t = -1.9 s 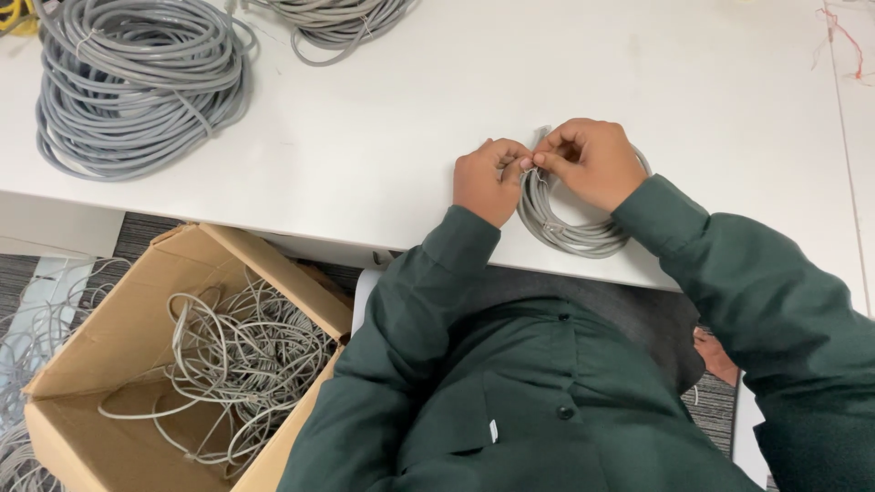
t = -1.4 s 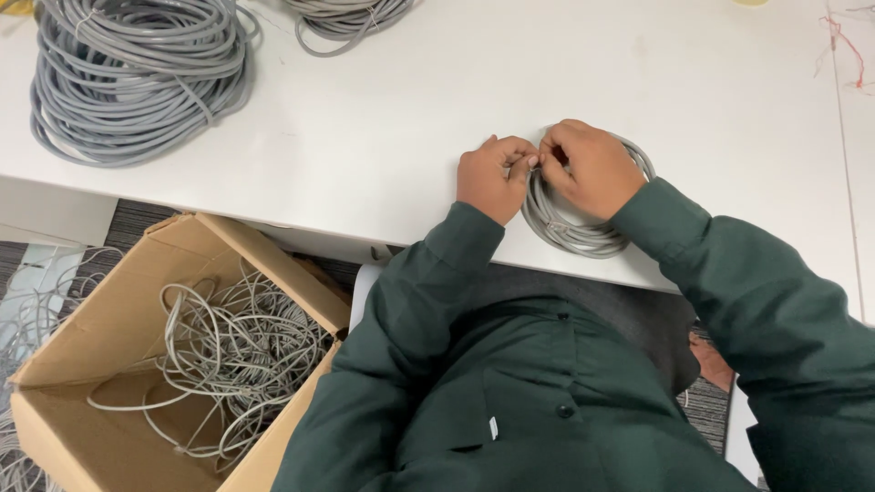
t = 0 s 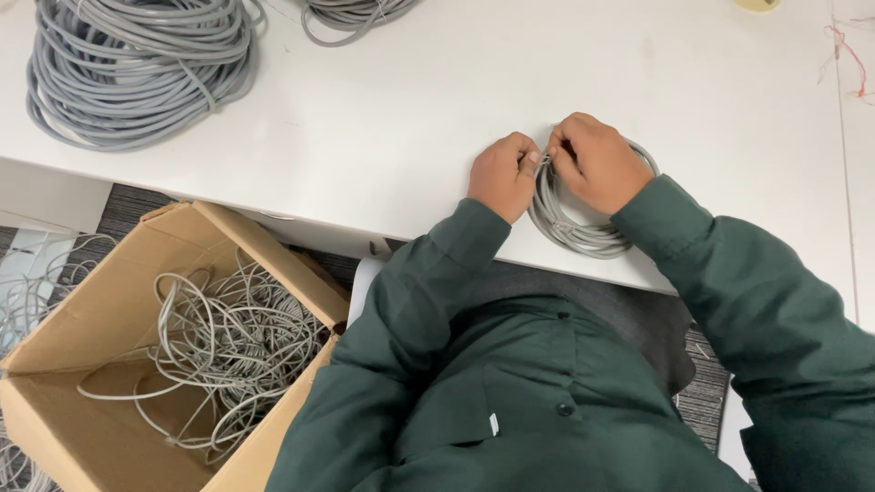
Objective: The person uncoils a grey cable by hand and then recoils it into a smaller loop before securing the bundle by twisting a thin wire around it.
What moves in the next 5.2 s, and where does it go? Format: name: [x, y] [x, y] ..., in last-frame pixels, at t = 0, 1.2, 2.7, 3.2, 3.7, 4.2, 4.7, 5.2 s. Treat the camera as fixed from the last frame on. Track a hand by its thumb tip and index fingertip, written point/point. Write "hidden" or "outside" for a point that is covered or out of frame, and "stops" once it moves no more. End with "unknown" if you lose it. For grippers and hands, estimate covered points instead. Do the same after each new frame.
small coil of grey cable: [591, 197] [583, 197] [589, 195] [584, 193] [584, 188] [578, 188] [574, 191] [573, 195]
thin tie wire: [544, 159] [543, 158] [559, 156] [555, 151] [556, 141] [553, 143] stops
left hand: [533, 152]/[533, 154] [533, 151]/[532, 152] [554, 150]/[555, 145] [543, 146]/[549, 146] [550, 132]/[552, 136] [545, 130]/[549, 135] [540, 127]/[547, 136] [543, 137]/[544, 144]
right hand: [555, 150]/[558, 150] [553, 151]/[548, 146] [567, 147]/[563, 143] [566, 146]/[563, 142] [568, 133]/[564, 130] [565, 136]/[566, 134] [563, 131]/[563, 133] [556, 134]/[560, 139]

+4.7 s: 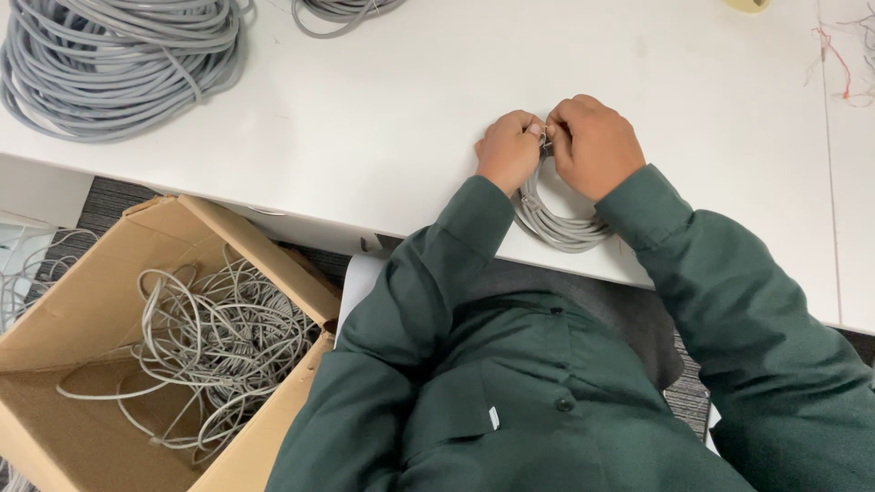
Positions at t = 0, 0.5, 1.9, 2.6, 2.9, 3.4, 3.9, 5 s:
left hand: [533, 125]/[541, 133] [537, 134]/[537, 141] [530, 143]/[540, 137] [528, 152]/[535, 147] [525, 158]/[532, 154] [535, 149]/[526, 155] [530, 152]/[522, 157] [531, 166]/[527, 153]
right hand: [557, 128]/[557, 130] [550, 131]/[554, 136] [548, 143]/[551, 138] [555, 152]/[553, 147] [554, 152]/[552, 147] [557, 149]/[553, 144] [547, 153]/[547, 145] [548, 158]/[557, 148]

